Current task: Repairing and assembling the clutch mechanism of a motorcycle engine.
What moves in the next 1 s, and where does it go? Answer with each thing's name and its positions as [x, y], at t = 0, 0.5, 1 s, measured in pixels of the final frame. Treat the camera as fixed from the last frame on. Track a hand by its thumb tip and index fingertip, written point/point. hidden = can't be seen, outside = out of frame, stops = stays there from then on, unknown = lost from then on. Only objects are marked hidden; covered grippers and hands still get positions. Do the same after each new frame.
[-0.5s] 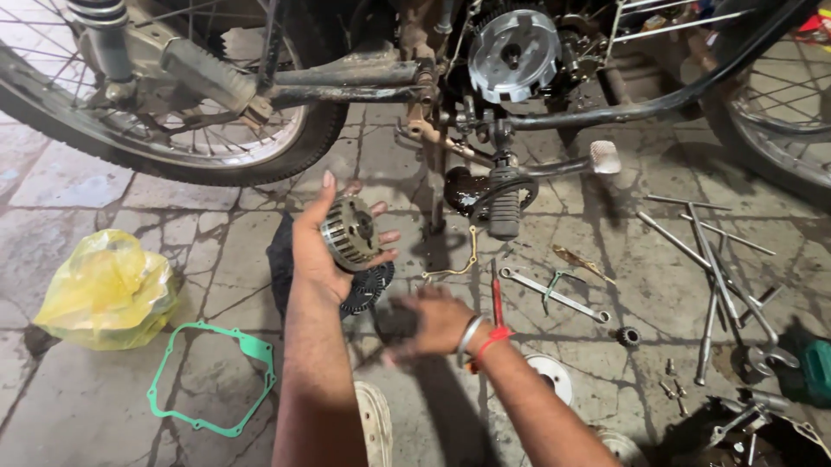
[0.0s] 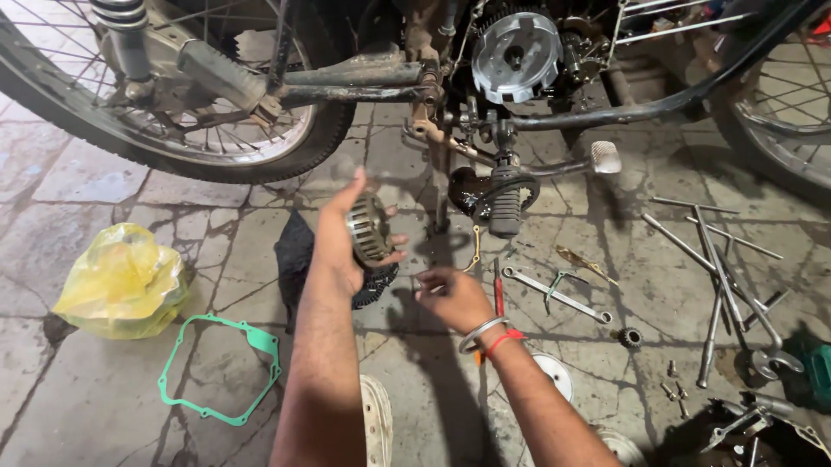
splined metal clutch hub: [370, 230] [283, 162] [175, 224]
left hand: [351, 169]/[377, 184] [346, 166]/[309, 142] [223, 260]/[201, 226]
right hand: [418, 297]/[421, 279] [401, 296]/[399, 286] [325, 339]/[306, 308]

